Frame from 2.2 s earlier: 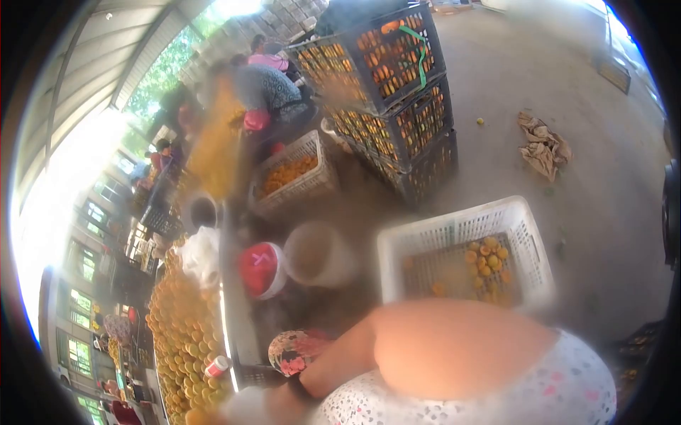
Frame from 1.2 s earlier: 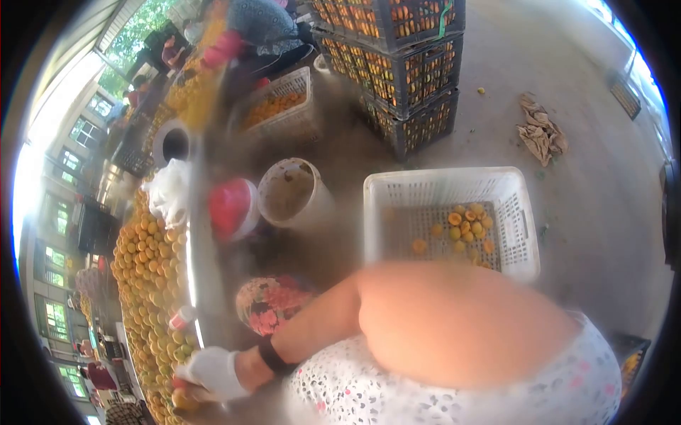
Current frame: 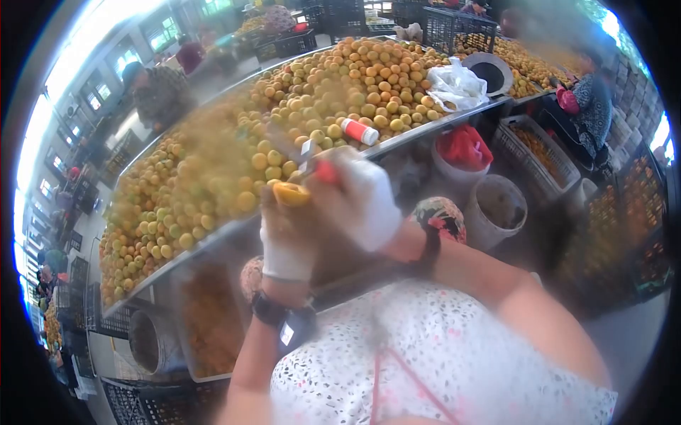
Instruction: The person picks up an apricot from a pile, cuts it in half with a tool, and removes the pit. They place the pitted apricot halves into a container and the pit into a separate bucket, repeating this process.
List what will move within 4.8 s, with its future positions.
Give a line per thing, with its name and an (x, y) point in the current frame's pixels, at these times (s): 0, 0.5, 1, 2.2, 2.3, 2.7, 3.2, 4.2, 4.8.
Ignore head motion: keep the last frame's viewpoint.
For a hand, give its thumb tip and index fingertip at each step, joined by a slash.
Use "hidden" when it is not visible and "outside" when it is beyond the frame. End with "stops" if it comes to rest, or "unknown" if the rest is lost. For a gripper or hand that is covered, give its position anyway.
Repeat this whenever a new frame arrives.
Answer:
red-handled pitting knife: (316, 167) (357, 133) (395, 160) (387, 157) (387, 157) (379, 160) (330, 211) (320, 203) (305, 178)
orange apricot: (291, 193) (301, 203) (305, 204) (310, 205) (311, 205) (315, 201) (288, 195) hidden hidden
left hand: (270, 190)/(300, 180) (270, 193)/(304, 184) (271, 192)/(309, 186) (301, 206)/(313, 191) (295, 201)/(319, 190) (294, 189)/(318, 185) (280, 189)/(294, 191) (188, 171)/(179, 160) (192, 188)/(193, 177)
right hand: (311, 191)/(320, 181) (335, 166)/(341, 160) (335, 159)/(331, 178) (343, 150)/(343, 173) (344, 150)/(340, 172) (341, 150)/(340, 172) (307, 211)/(305, 196) (316, 214)/(323, 204) (307, 191)/(308, 187)

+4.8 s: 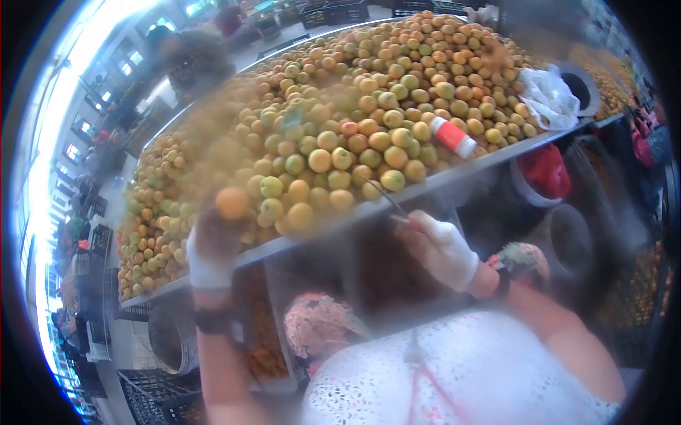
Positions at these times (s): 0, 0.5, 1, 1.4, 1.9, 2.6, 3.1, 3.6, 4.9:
red-handled pitting knife: (401, 216) (444, 309) (481, 354) (471, 344) (463, 338) (452, 330) (418, 307) (398, 288) hidden
orange apricot: (232, 202) (418, 335) (406, 348) (416, 347) (406, 319) (406, 321) (389, 323) (391, 327) (418, 279)
left hand: (224, 210)/(225, 188) (425, 366)/(416, 284) (421, 374)/(405, 302) (424, 374)/(422, 304) (407, 333)/(412, 298) (417, 357)/(419, 283) (399, 354)/(385, 281) (403, 354)/(380, 283) (420, 300)/(424, 263)
right hand: (402, 236)/(403, 229) (444, 330)/(444, 312) (478, 378)/(480, 354) (463, 379)/(466, 342) (440, 360)/(445, 337) (466, 343)/(448, 368) (429, 344)/(434, 323) (414, 328)/(422, 310) (419, 304)/(430, 287)

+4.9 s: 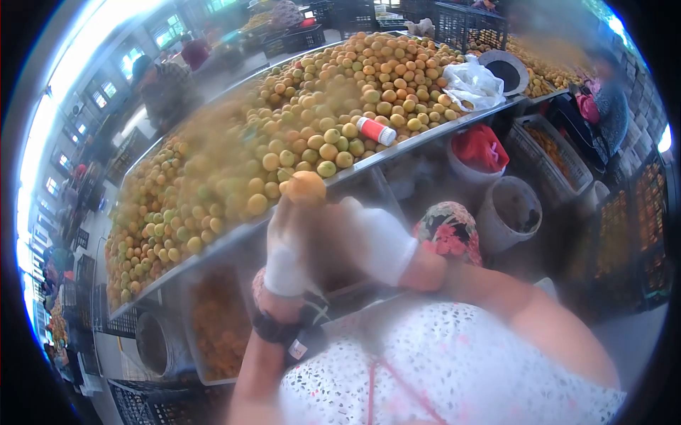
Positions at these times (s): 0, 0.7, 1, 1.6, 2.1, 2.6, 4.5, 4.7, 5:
red-handled pitting knife: hidden (334, 182) (328, 179) (328, 169) (300, 179) (275, 206) (375, 166) (382, 163) (347, 219)
orange apricot: (305, 189) (327, 206) hidden hidden hidden hidden (314, 215) (302, 215) (294, 218)
left hand: (301, 194)/(316, 187) (325, 214)/(319, 186) (318, 212)/(322, 190) (318, 198)/(324, 192) (325, 213)/(327, 203) (267, 210)/(292, 199) (289, 201)/(317, 204) (289, 201)/(303, 196) (294, 212)/(301, 210)
right hand: (327, 228)/(338, 219) (325, 200)/(334, 187) (319, 196)/(329, 194) (318, 179)/(327, 185) (303, 196)/(314, 189) (290, 219)/(288, 200) (347, 155)/(346, 180) (352, 166)/(349, 177) (322, 223)/(303, 206)

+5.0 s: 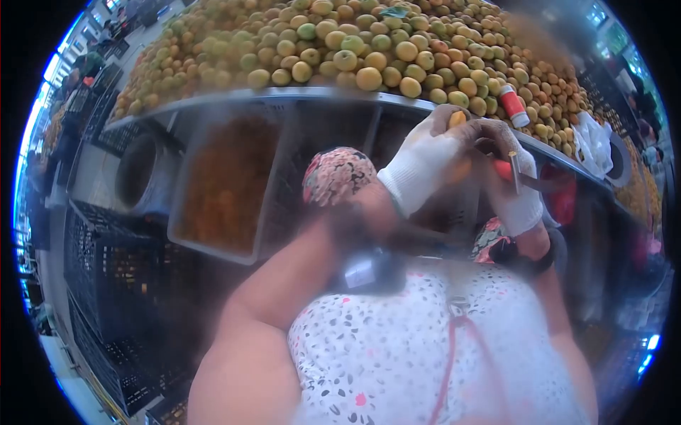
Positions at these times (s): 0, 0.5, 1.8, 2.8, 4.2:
red-handled pitting knife: (509, 171) (470, 156) (471, 141) (499, 173) (575, 194)
orange apricot: (459, 125) (392, 124) (379, 145) hidden hidden
left hand: (471, 121)/(469, 123) (402, 111)/(427, 127) (393, 97)/(391, 100) (466, 91)/(462, 85) (486, 83)/(479, 82)
right hand: (477, 152)/(472, 122) (423, 153)/(412, 120) (419, 145)/(412, 137) (485, 180)/(485, 179) (566, 176)/(558, 174)

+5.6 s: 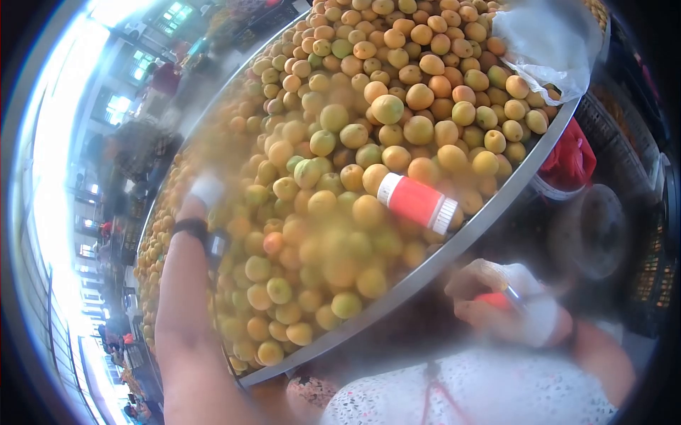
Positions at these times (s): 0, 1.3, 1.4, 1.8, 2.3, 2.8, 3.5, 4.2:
red-handled pitting knife: (502, 300) (497, 326) (499, 329) (494, 341) (495, 350) outside outside outside
left hand: (220, 188)/(228, 172) (261, 192)/(258, 179) (265, 202)/(264, 194) (261, 221)/(246, 198) (316, 319)/(292, 289) outside outside outside
right hand: (461, 311)/(458, 292) (451, 341)/(451, 321) (451, 343)/(452, 325) (448, 355)/(448, 338) (451, 371)/(444, 356) outside outside outside

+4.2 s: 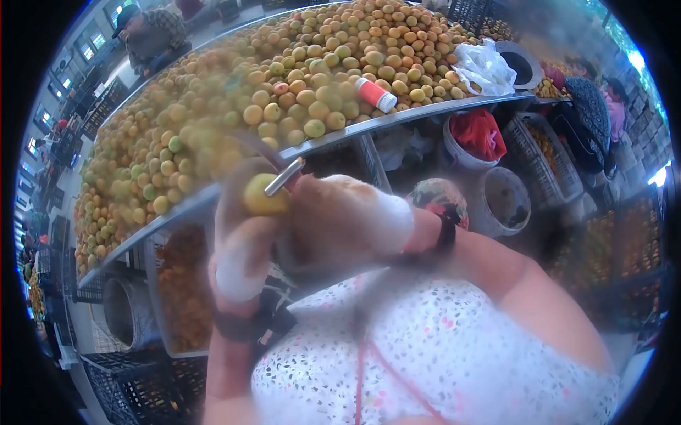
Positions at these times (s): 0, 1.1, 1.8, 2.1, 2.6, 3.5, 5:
red-handled pitting knife: (285, 177) (311, 207) hidden hidden hidden (315, 192) (395, 160)
yellow-green apricot: (266, 195) (258, 188) (273, 166) (281, 168) (286, 170) (294, 170) hidden
left hand: (270, 220)/(268, 162) (266, 209)/(263, 155) (241, 174)/(299, 141) (267, 175)/(306, 152) (271, 179)/(307, 165) (264, 162)/(306, 174) (381, 224)/(360, 147)
right hand: (302, 182)/(316, 223) (310, 227)/(323, 216) (304, 208)/(311, 197) (315, 213)/(330, 203) (320, 220)/(334, 202) (316, 211)/(333, 202) (383, 189)/(385, 174)

